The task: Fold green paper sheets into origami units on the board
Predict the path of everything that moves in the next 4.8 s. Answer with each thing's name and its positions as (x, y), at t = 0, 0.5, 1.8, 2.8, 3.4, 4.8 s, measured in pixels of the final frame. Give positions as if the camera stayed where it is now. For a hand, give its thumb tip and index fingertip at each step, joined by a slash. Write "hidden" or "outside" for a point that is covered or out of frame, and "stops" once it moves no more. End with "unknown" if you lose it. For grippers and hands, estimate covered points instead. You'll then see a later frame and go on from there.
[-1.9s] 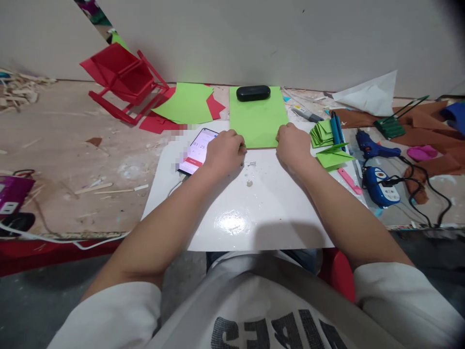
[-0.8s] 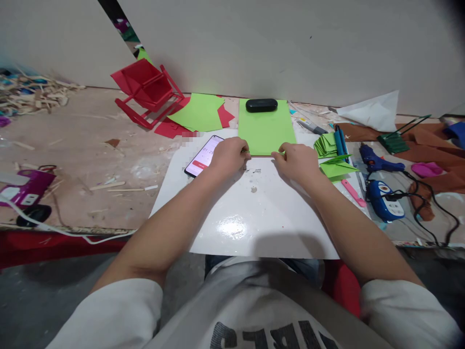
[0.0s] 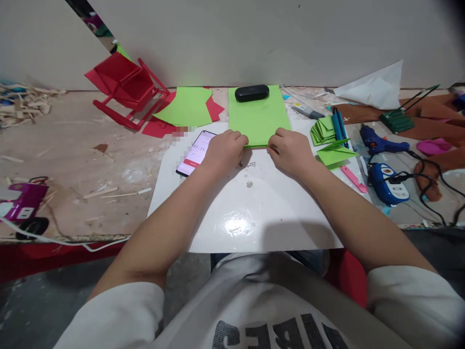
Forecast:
green paper sheet: (259, 118) (259, 119) (258, 119) (301, 238) (298, 223) (267, 205)
left hand: (238, 147)/(243, 149) (238, 152)/(244, 152) (243, 150)/(246, 153) (275, 187)/(277, 178) (268, 233)/(270, 213) (272, 232)/(274, 215)
right hand: (270, 146)/(270, 148) (264, 147)/(262, 148) (266, 145)/(265, 148) (362, 260)/(351, 269) (346, 214)/(340, 208) (300, 232)/(289, 233)

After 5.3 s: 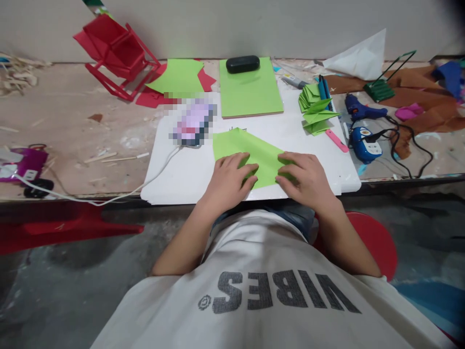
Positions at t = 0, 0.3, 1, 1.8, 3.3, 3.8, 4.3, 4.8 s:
green paper sheet: (254, 156) (255, 158) (253, 159) (251, 169) (262, 168) stops
left hand: (253, 177)/(257, 170) (249, 176)/(254, 173) (248, 174)/(253, 162) (263, 153)/(265, 143) (261, 153)/(266, 143) (261, 153)/(266, 144) (261, 154)/(266, 143) (261, 153)/(275, 146)
right hand: (277, 175)/(276, 173) (277, 163)/(276, 152) (275, 164)/(274, 152) (275, 164)/(275, 153) (315, 178)/(322, 156) (317, 169)/(315, 170) (327, 170)/(320, 157) (316, 177)/(305, 162)

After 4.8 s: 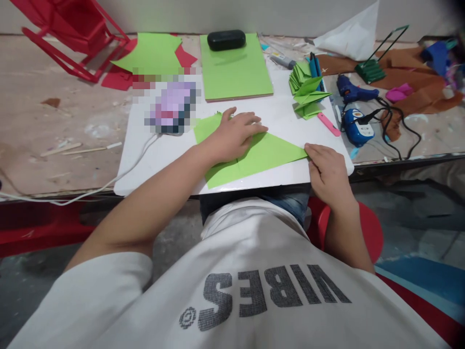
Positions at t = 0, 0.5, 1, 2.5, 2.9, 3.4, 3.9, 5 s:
left hand: (252, 138)/(267, 131) (270, 164)/(280, 151) (268, 163)/(278, 154) (269, 163)/(277, 153) (270, 164)/(277, 154) (268, 166)/(277, 153) (266, 166)/(276, 153) (262, 164)/(263, 129)
right hand: (311, 162)/(299, 147) (275, 183)/(278, 154) (275, 183)/(287, 153) (299, 177)/(302, 149) (298, 176)/(303, 148) (295, 174)/(304, 149) (293, 167)/(304, 151) (274, 178)/(287, 154)

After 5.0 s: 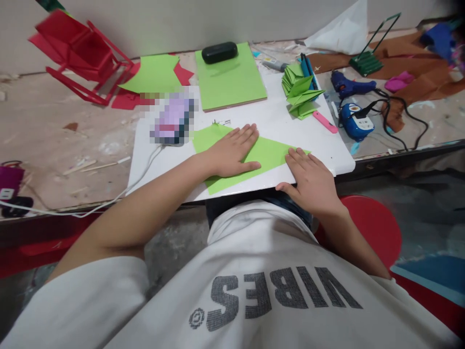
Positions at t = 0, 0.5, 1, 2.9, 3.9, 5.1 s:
green paper sheet: (254, 158) (249, 155) (251, 158) (295, 160) (268, 162) (274, 169)
left hand: (260, 166)/(260, 132) (247, 156)/(245, 126) (253, 165)/(256, 135) (213, 154)/(223, 134) (255, 199)/(257, 178) (262, 206)/(258, 180)
right hand: (272, 180)/(285, 155) (250, 188)/(262, 152) (273, 175)/(289, 145) unknown

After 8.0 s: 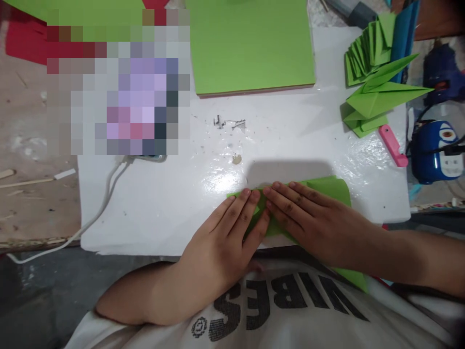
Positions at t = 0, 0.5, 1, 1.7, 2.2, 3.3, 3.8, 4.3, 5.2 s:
green paper sheet: (291, 213) (285, 212) (299, 216) (307, 216) (326, 209) (271, 193) (271, 188) stops
pink utility knife: (392, 145) (392, 145) (392, 145) (392, 145) (392, 145) (378, 143) (358, 169) (295, 205) (297, 216)
left hand: (265, 254)/(267, 210) (267, 251)/(264, 212) (261, 245)/(238, 193) (297, 252)/(300, 245) (321, 338)/(316, 296) (276, 225)/(282, 218) (261, 226)/(275, 216) (275, 241)/(279, 227) (276, 232)/(273, 225)
right hand: (287, 225)/(263, 205) (293, 231)/(291, 184) (309, 216)/(319, 175) (323, 186)/(329, 187) (357, 186)/(356, 175) (377, 150)/(376, 131) (354, 170)/(350, 166) (301, 198)/(295, 196) (303, 212)/(297, 208)

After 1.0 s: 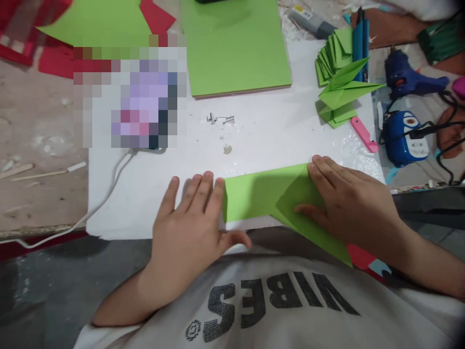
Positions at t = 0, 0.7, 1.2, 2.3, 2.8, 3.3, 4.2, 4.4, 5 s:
green paper sheet: (285, 199) (294, 201) (305, 187) (259, 179) (257, 173) (255, 175) (255, 173) stops
pink utility knife: (364, 134) (364, 134) (364, 134) (354, 133) (337, 155) (280, 188) (283, 199) (284, 195) (310, 142)
left hand: (251, 227)/(228, 179) (284, 232)/(287, 226) (305, 304)/(299, 266) (266, 212)/(272, 204) (251, 210)/(264, 203) (265, 225)/(268, 212) (266, 217)/(263, 211) (270, 213)/(271, 211) (260, 204)/(270, 205)
right hand: (296, 201)/(302, 162) (307, 173)/(314, 175) (335, 169)/(335, 161) (355, 141)/(353, 124) (334, 157)/(331, 155) (286, 182)/(283, 184) (289, 196)/(285, 195) (289, 193)/(287, 190) (311, 142)/(308, 149)

